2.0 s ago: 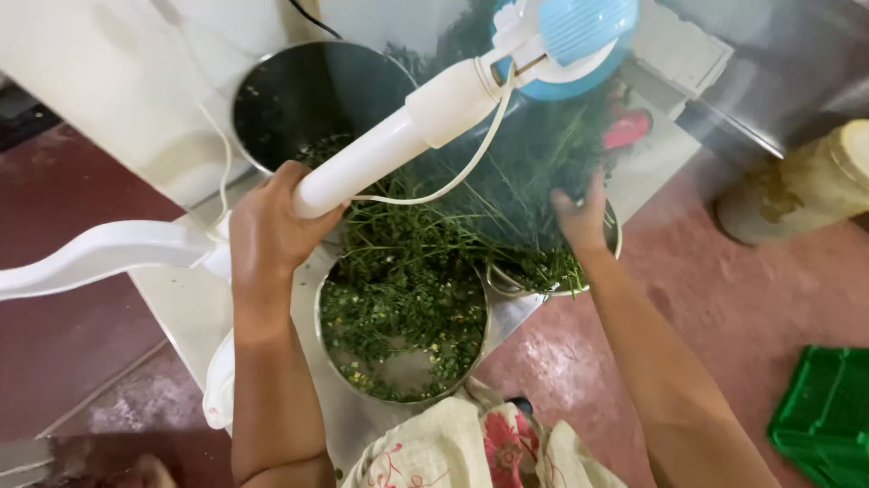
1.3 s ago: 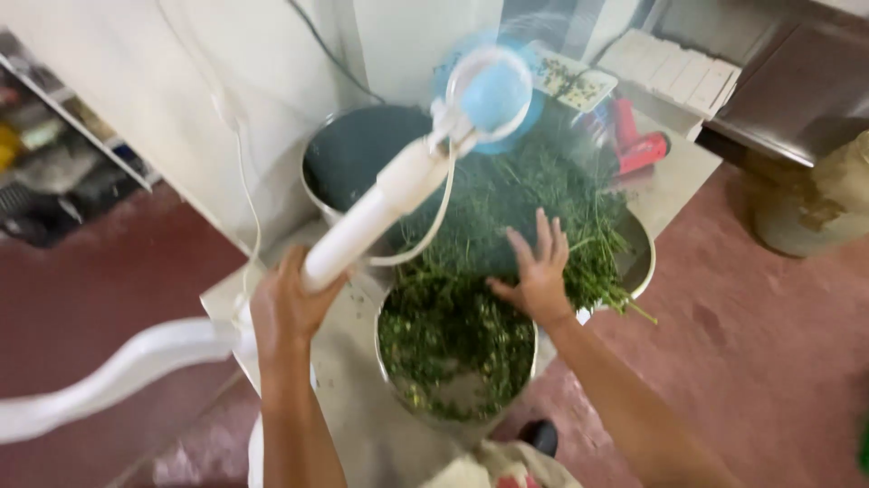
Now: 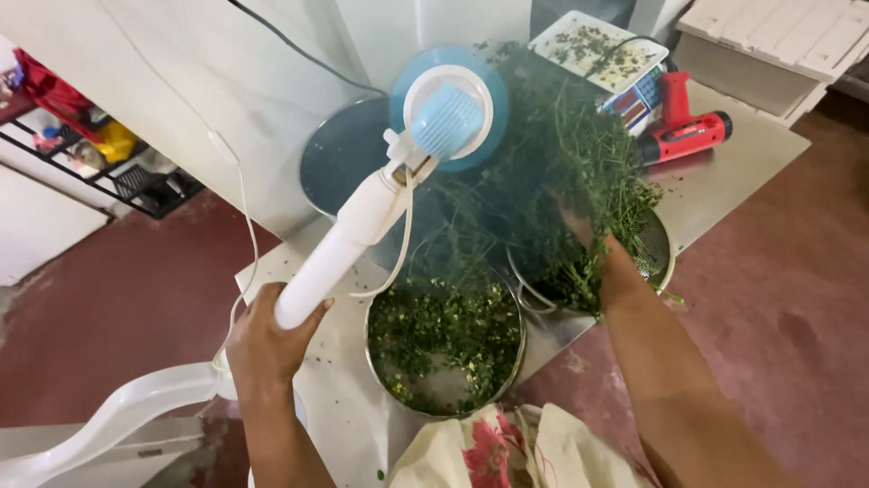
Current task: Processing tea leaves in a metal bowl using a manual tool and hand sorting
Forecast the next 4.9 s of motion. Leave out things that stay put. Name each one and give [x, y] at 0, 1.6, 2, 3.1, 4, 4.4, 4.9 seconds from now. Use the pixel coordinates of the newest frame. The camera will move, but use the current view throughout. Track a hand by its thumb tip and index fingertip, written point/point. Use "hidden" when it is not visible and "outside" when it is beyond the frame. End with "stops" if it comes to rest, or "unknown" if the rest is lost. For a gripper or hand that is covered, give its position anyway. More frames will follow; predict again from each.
white and blue stand fan: [348, 241] [347, 247] [346, 238] [395, 235] [395, 265] [386, 255] [296, 265]
bunch of leafy green branches: [543, 183] [549, 182] [555, 185] [576, 192] [566, 190] [549, 196] [565, 92]
left hand: [328, 305]/[290, 291] [333, 309]/[288, 299] [338, 306]/[292, 295] [420, 322]/[350, 316] [436, 343]/[379, 367] [418, 341]/[358, 362] [356, 356]/[291, 388]
right hand: [562, 192]/[578, 164] [587, 210]/[582, 202] [544, 198]/[565, 217] [631, 218]/[647, 197] [600, 227]/[601, 220] [578, 249]/[570, 231] [569, 215]/[584, 201]

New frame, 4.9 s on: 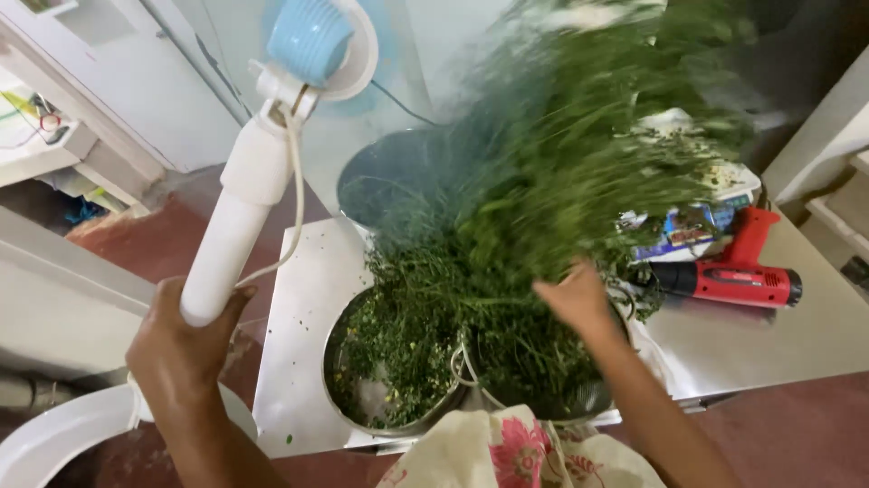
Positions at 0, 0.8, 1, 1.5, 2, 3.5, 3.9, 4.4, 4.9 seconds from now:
white and blue stand fan: [242, 210] [238, 203] [266, 194] [275, 219] [272, 238] [283, 246] [257, 263] [225, 286] [68, 299]
bunch of leafy green branches: [577, 169] [450, 198] [450, 203] [445, 217] [443, 227] [443, 237] [437, 240] stops
left hand: [250, 292]/[196, 289] [248, 279]/[189, 273] [268, 279]/[215, 266] [269, 300]/[219, 291] [268, 317]/[215, 307] [272, 321]/[228, 312] [255, 343]/[206, 344] [229, 366]/[179, 365] [93, 398]/[9, 408]
right hand: [536, 282]/[561, 276] [501, 261]/[499, 248] [525, 275]/[502, 268] [494, 302]/[502, 275] [499, 264]/[532, 213] [480, 289]/[460, 271] [474, 299]/[476, 249] [518, 319]/[528, 310] [529, 340]/[526, 322]

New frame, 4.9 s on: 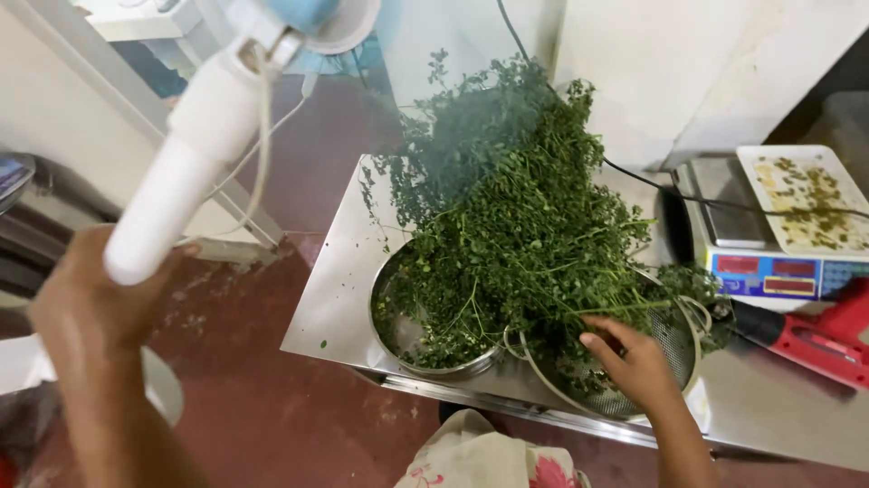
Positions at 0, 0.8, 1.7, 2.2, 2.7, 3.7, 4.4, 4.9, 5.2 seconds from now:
white and blue stand fan: [191, 160] [237, 221] [361, 220] [354, 213] [364, 177] [406, 235] [368, 228] [378, 223] [349, 218]
bunch of leafy green branches: [516, 210] [517, 217] [530, 225] [531, 228] [525, 225] [525, 225] [511, 226] [519, 219] [516, 214]
left hand: [193, 256]/[125, 241] [220, 310]/[169, 299] [336, 303]/[292, 283] [321, 295]/[275, 270] [282, 288]/[242, 277] [387, 327]/[335, 314] [350, 332]/[302, 339] [362, 321]/[314, 322] [346, 325]/[293, 325]
right hand: [585, 339]/[585, 320] [614, 314]/[611, 311] [550, 268]/[558, 277] [530, 316]/[536, 325] [339, 251]/[323, 235] [625, 259]/[634, 246] [544, 276]/[581, 225] [546, 278]/[583, 227] [537, 243]/[593, 187]

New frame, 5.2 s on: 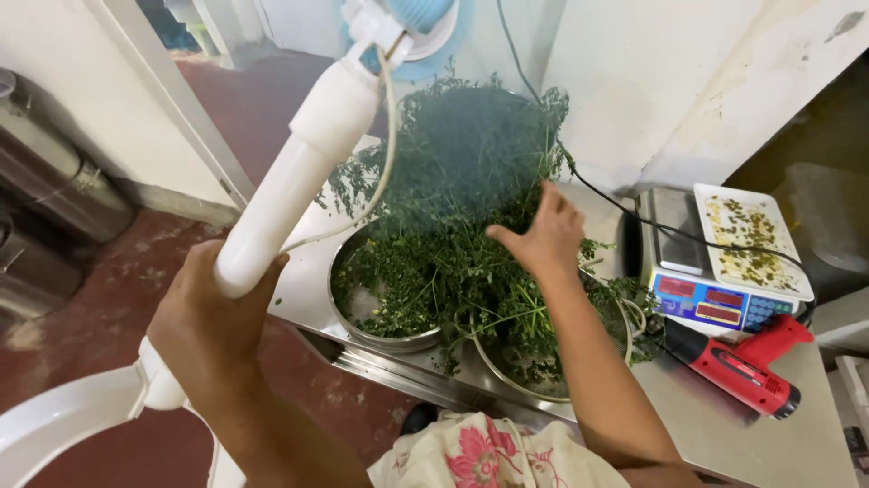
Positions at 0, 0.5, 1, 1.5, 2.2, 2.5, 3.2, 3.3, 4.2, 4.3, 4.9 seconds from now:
white and blue stand fan: [304, 163] [288, 168] [276, 158] [272, 155] [298, 186] [297, 185] [303, 187] [308, 190] [317, 210] [319, 204] [323, 220]
bunch of leafy green branches: [475, 203] [479, 199] [534, 155] [526, 152] [479, 193] [483, 195] [488, 204] stops
left hand: [284, 263]/[230, 253] [271, 258]/[221, 255] [256, 243]/[205, 240] [254, 243]/[202, 232] [270, 261]/[223, 253] [271, 263]/[225, 255] [262, 273]/[225, 263] [264, 275]/[230, 269] [273, 289]/[241, 277] [276, 284]/[239, 265] [284, 306]/[251, 280]
right hand: [486, 230]/[546, 187] [498, 213]/[544, 188] [590, 172]/[640, 159] [558, 179]/[609, 174] [536, 209]/[538, 200] [520, 213]/[542, 183] [527, 224]/[552, 215] [532, 246]/[544, 248] [549, 267]/[566, 267] [539, 261]/[577, 238] [524, 268]/[560, 224]

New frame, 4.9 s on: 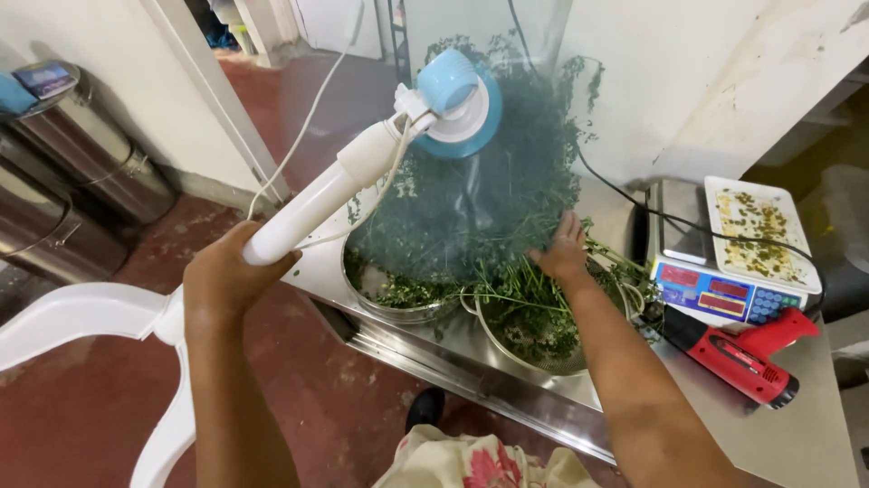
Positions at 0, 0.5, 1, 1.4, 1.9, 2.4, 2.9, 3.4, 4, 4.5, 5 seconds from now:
white and blue stand fan: [337, 184] [356, 189] [382, 177] [380, 156] [372, 156] [356, 179] [347, 183] stops
left hand: [299, 257]/[271, 234] [327, 247]/[298, 226] [344, 241]/[318, 214] [347, 228]/[320, 198] [341, 233]/[317, 203] [331, 251]/[303, 222] [324, 254]/[300, 231] stops
right hand: [530, 251]/[566, 210] [528, 253]/[567, 210] [527, 249]/[569, 210] [529, 250]/[564, 229] [532, 246]/[574, 208] [528, 248]/[568, 207] [526, 247]/[573, 214] [530, 249]/[573, 213] [529, 248]/[571, 213] stops

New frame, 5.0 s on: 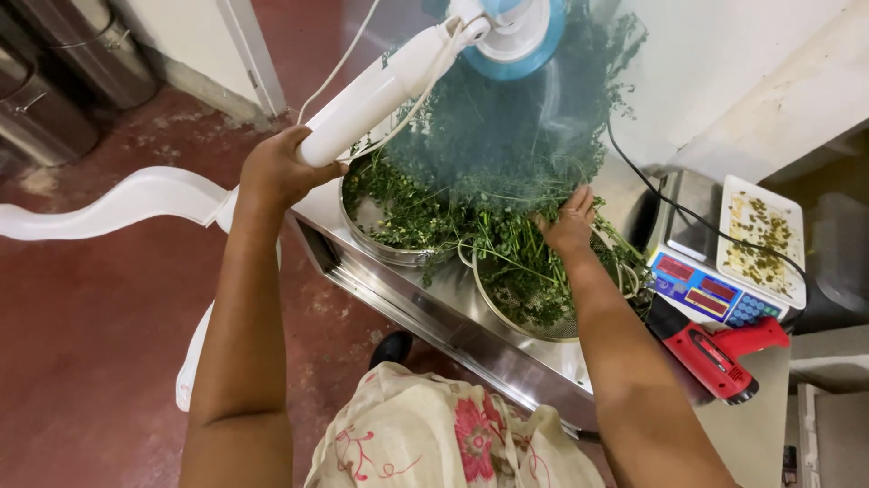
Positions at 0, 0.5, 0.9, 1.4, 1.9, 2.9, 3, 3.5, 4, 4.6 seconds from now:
white and blue stand fan: [375, 95] [374, 98] [375, 97] [385, 98] [374, 86] [364, 96] [361, 98] [367, 107] [387, 131] [381, 117]
bunch of leafy green branches: [516, 138] [517, 141] [519, 142] [519, 143] [524, 140] [543, 130] [559, 129] [542, 138] [537, 154] [537, 154]
left hand: [343, 169]/[319, 141] [344, 168]/[320, 141] [345, 169]/[320, 141] [353, 167]/[330, 139] [342, 163]/[316, 134] [335, 171]/[304, 142] [333, 172]/[304, 142] [339, 175]/[312, 147] [349, 193]/[326, 162] [358, 187]/[324, 159]
right hand: [534, 215]/[585, 186] [538, 217]/[587, 184] [538, 218]/[587, 187] [538, 219]/[586, 186] [579, 186]/[600, 163] [586, 132]/[632, 111] [608, 132]/[656, 120] [591, 144]/[622, 121] [570, 223]/[604, 210] [565, 229]/[569, 223]

